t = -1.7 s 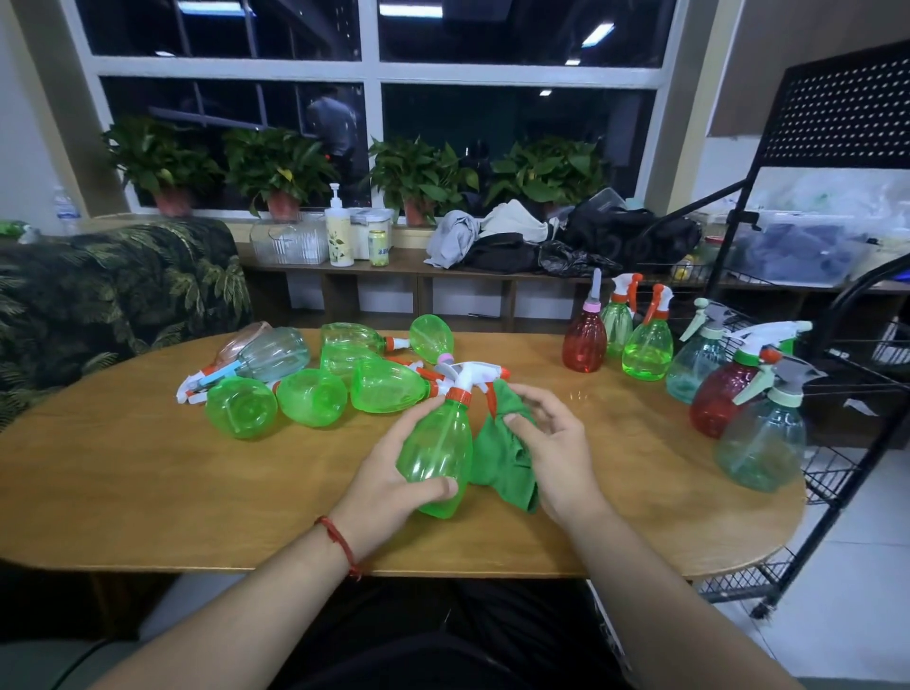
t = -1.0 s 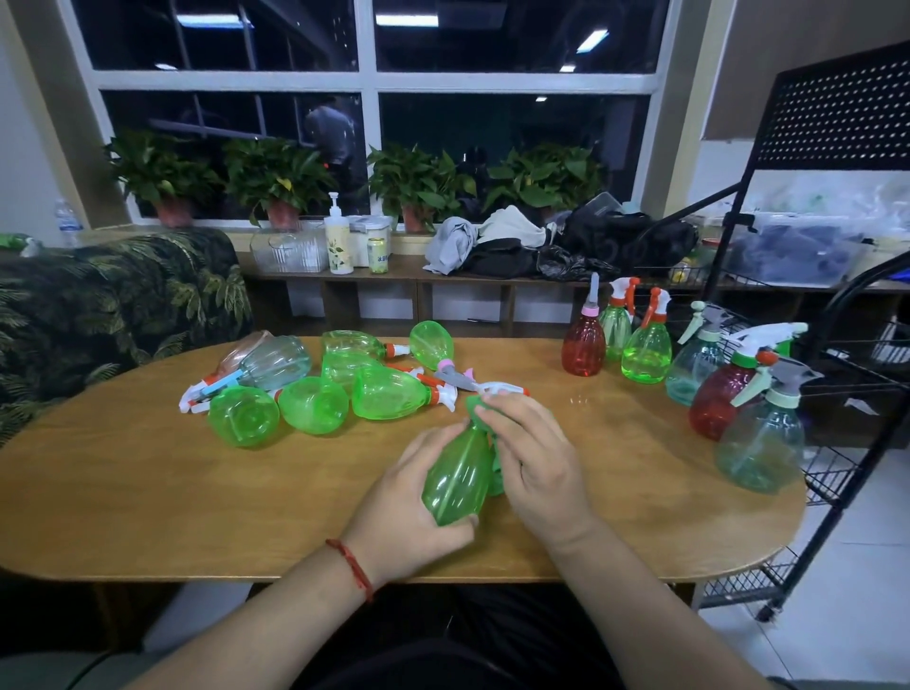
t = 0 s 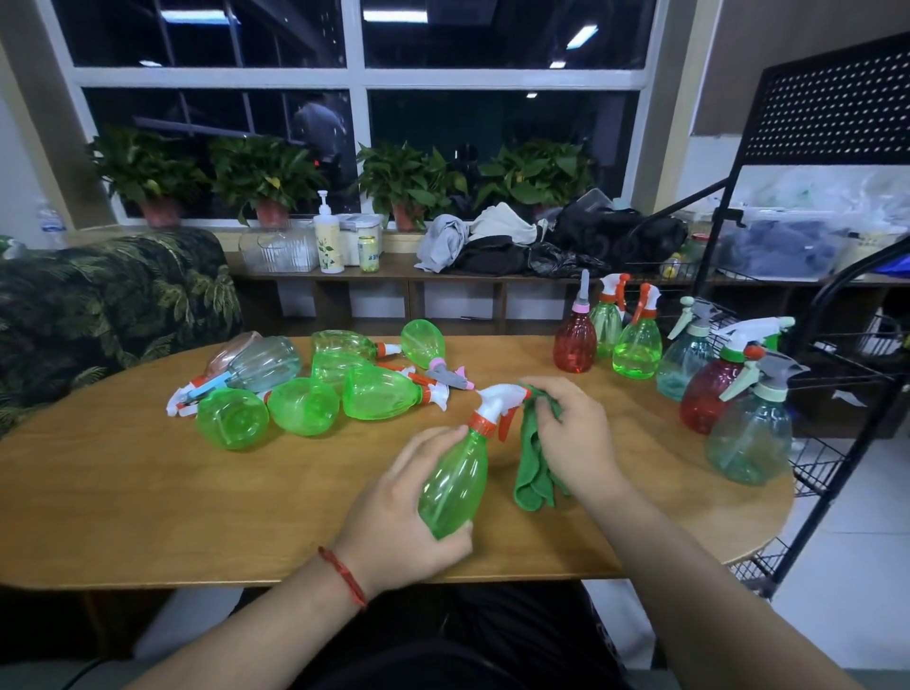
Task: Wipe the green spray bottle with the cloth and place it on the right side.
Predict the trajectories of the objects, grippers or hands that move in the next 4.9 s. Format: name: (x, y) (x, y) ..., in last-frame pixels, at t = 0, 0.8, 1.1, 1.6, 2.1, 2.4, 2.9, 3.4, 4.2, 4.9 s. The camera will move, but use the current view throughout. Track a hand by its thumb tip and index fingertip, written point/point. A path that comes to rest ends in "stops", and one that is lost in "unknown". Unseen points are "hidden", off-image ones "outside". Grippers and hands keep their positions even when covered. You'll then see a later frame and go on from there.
green spray bottle with white and orange trigger: (456, 475) (427, 434) (426, 437) (426, 446) (423, 445) (419, 443) (437, 461) (430, 456) (429, 462) (422, 459)
green cloth: (535, 458) (483, 465) (478, 474) (480, 472) (471, 474) (471, 474) (473, 393) (486, 429) (489, 427) (505, 448)
left hand: (467, 530)/(469, 431) (428, 439)/(411, 399) (385, 422)/(400, 402) (438, 454)/(411, 398) (411, 440)/(411, 397) (440, 458)/(410, 391) (452, 472)/(420, 394) (436, 458)/(407, 394) (438, 464)/(419, 401) (427, 466)/(422, 413)
right hand: (545, 402)/(520, 381) (486, 422)/(483, 392) (477, 431)/(475, 402) (481, 428)/(490, 408) (471, 435)/(474, 394) (465, 434)/(463, 403) (465, 381)/(457, 353) (483, 387)/(479, 360) (470, 371)/(465, 355) (480, 382)/(472, 376)

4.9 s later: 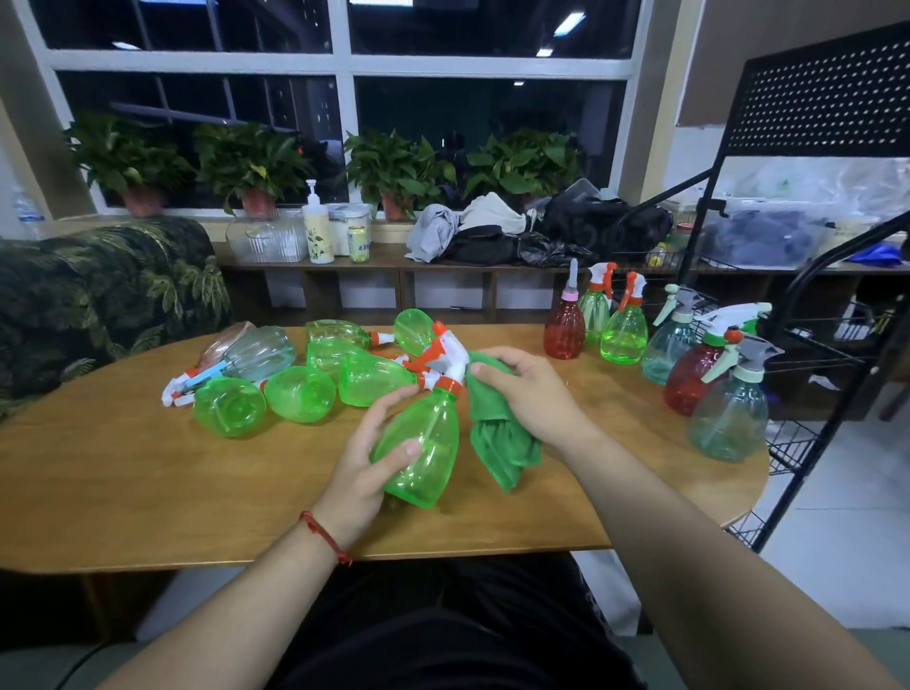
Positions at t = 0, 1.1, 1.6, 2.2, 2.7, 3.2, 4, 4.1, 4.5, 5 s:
green spray bottle with white and orange trigger: (421, 440) (585, 352) (581, 335) stops
green cloth: (499, 430) (623, 412) (613, 392) (525, 371) (487, 376) (486, 387) (482, 449) (481, 450) (475, 403) (460, 436)
green spray bottle with gray and pink trigger: (414, 330) (414, 330) (414, 330) (414, 330) (417, 336) (437, 310) (438, 424) (435, 425) (431, 428) (424, 427)
left hand: (425, 446)/(419, 397) (595, 372)/(574, 334) (590, 351)/(565, 323) (470, 320)/(479, 309) (396, 342)/(435, 314) (432, 332)/(422, 289) (435, 478)/(408, 410) (436, 481)/(408, 414) (440, 485)/(424, 392) (441, 474)/(420, 386)
right hand: (474, 367)/(467, 362) (629, 354)/(631, 351) (630, 338)/(631, 341) (541, 343)/(535, 342) (494, 351)/(496, 342) (491, 367)/(497, 346) (475, 418)/(463, 386) (473, 420)/(461, 387) (473, 405)/(471, 367) (469, 425)/(438, 397)

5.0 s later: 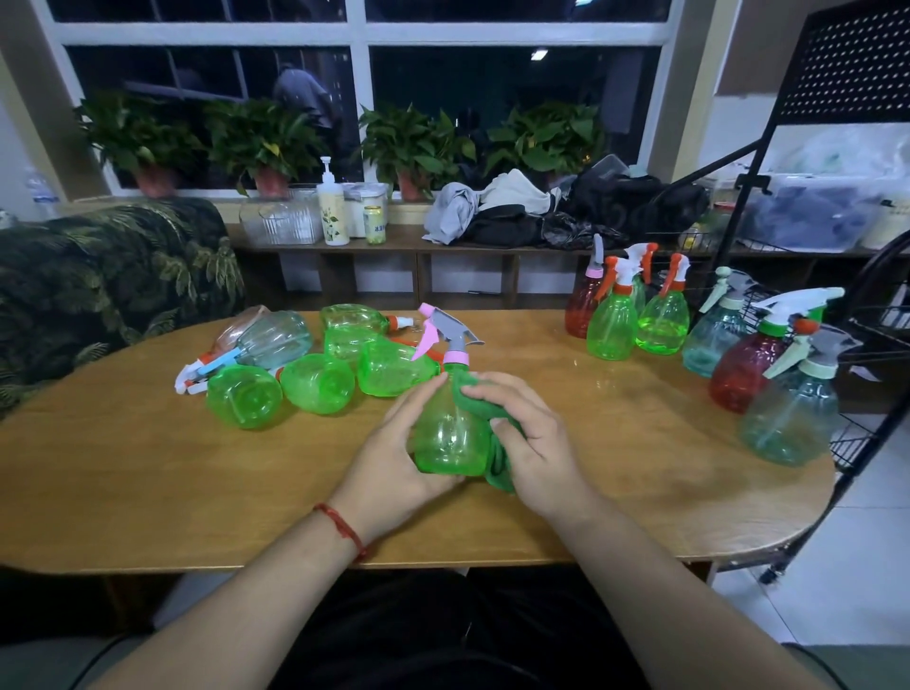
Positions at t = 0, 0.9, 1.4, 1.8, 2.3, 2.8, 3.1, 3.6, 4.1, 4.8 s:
green cloth: (493, 434) (498, 423) (470, 447) (485, 431) (501, 426) (474, 451) (488, 443) (506, 437) (474, 452) (505, 440)
green spray bottle with gray and pink trigger: (452, 423) (456, 421) (413, 392) (440, 408) (458, 419) (410, 395) (445, 415) (461, 430) (412, 397) (460, 426)
left hand: (471, 474)/(448, 378) (476, 478)/(440, 378) (454, 437)/(398, 357) (470, 459)/(423, 366) (476, 477)/(446, 377) (451, 431)/(396, 358) (471, 472)/(437, 376) (482, 489)/(452, 385) (451, 437)/(393, 362) (480, 488)/(451, 384)
right hand: (502, 421)/(469, 391) (497, 381)/(460, 361) (480, 427)/(435, 418) (493, 394)/(449, 376) (497, 399)/(477, 366) (486, 419)/(450, 404) (497, 406)/(470, 378) (500, 406)/(480, 372) (485, 422)/(449, 405) (501, 405)/(478, 371)

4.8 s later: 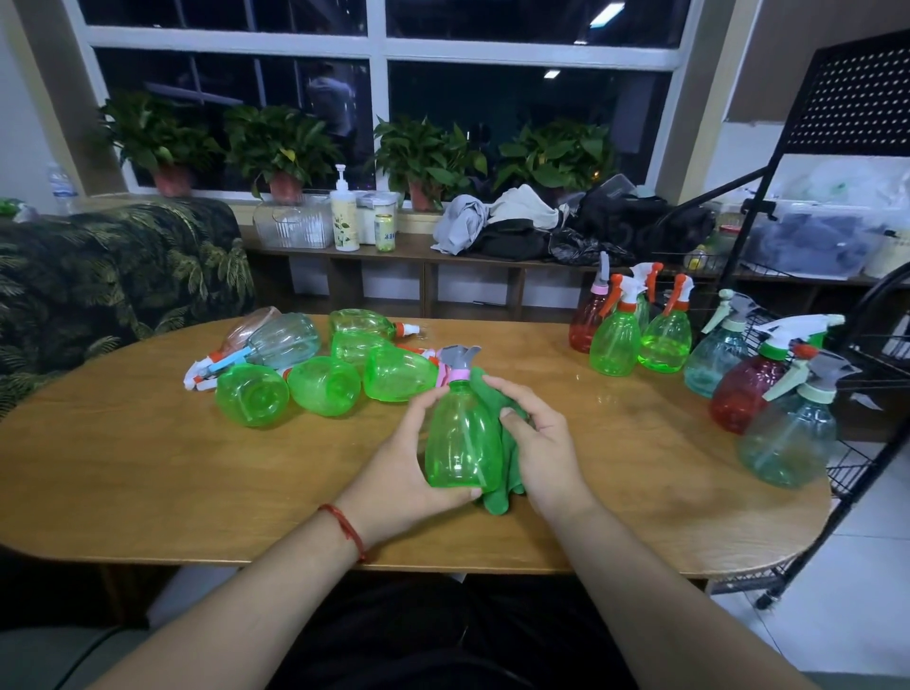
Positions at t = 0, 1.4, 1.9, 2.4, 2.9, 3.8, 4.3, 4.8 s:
green cloth: (506, 450) (505, 452) (476, 465) (509, 459) (487, 457) (513, 451) (479, 460) (512, 450)
green spray bottle with gray and pink trigger: (462, 434) (459, 437) (420, 404) (462, 437) (433, 417) (467, 445) (420, 405) (468, 444)
left hand: (480, 496)/(456, 391) (485, 497)/(454, 383) (459, 452)/(407, 358) (476, 497)/(454, 389) (473, 466)/(425, 369) (490, 510)/(465, 388) (461, 447)/(403, 362) (485, 506)/(459, 393)
right hand: (504, 414)/(483, 380) (502, 420)/(479, 388) (486, 432)/(451, 411) (503, 415)/(486, 377) (497, 422)/(470, 396) (507, 417)/(490, 384) (489, 427)/(461, 402) (510, 415)/(489, 381)

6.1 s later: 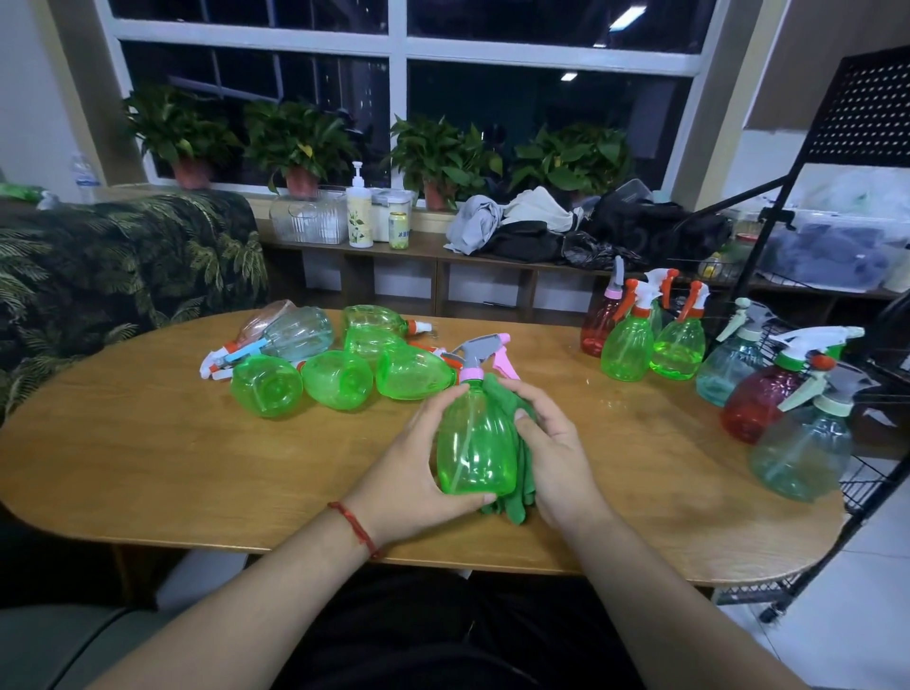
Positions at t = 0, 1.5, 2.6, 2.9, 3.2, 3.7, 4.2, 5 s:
green cloth: (520, 452) (499, 457) (511, 455) (487, 457) (496, 469) (486, 460) (491, 452) (472, 485)
green spray bottle with gray and pink trigger: (475, 438) (449, 415) (465, 428) (433, 403) (462, 425) (434, 406) (437, 405) (447, 390)
left hand: (495, 498)/(471, 385) (479, 455)/(440, 365) (487, 480)/(461, 376) (464, 435)/(424, 362) (480, 444)/(456, 388) (466, 427)/(423, 368) (435, 402)/(419, 363) (450, 419)/(440, 355)
right hand: (515, 416)/(496, 386) (505, 422)/(487, 392) (508, 419)/(498, 391) (495, 424)/(483, 395) (505, 410)/(493, 379) (494, 423)/(485, 391) (501, 422)/(486, 391) (483, 426)/(456, 409)

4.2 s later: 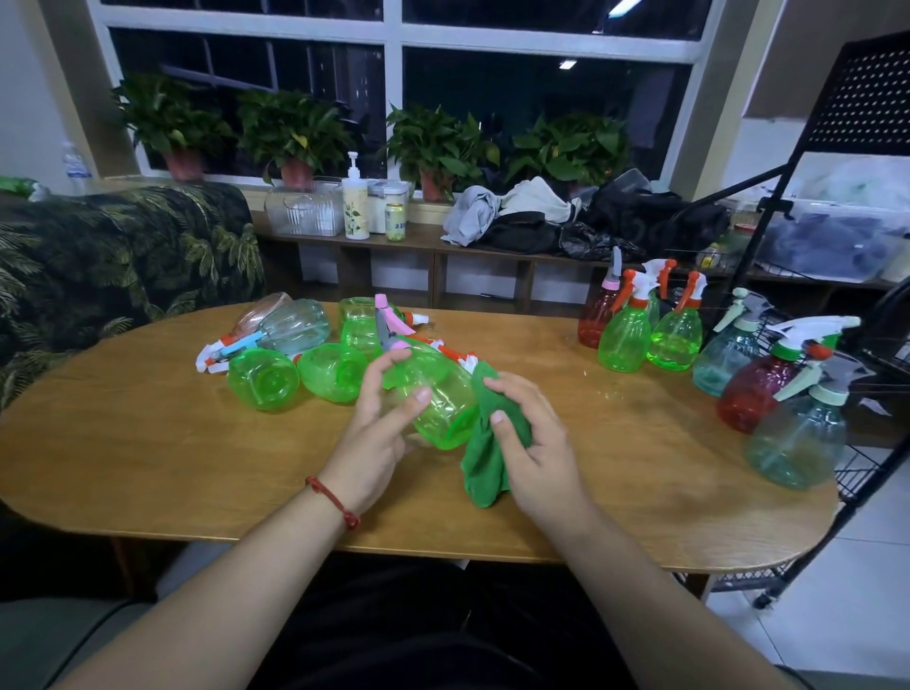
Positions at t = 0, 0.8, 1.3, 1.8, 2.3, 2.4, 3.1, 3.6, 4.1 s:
green cloth: (488, 444) (469, 477) (484, 451) (489, 446) (448, 317) (511, 322) (511, 343) (498, 368) (495, 405)
green spray bottle with gray and pink trigger: (434, 397) (444, 382) (412, 380) (437, 381) (444, 396) (445, 399) (436, 388) (449, 395) (439, 389)
left hand: (431, 394)/(415, 355) (446, 411)/(436, 347) (422, 400)/(407, 333) (464, 412)/(427, 342) (474, 425)/(443, 352) (474, 425)/(439, 354) (468, 415)/(430, 342) (477, 424)/(451, 349) (452, 405)/(425, 365)
right hand: (497, 413)/(483, 382) (480, 417)/(452, 401) (499, 410)/(481, 378) (498, 411)/(500, 373) (481, 350)/(451, 317) (480, 362)/(437, 337) (519, 319)/(509, 280) (504, 312)/(478, 292) (496, 365)/(484, 340)

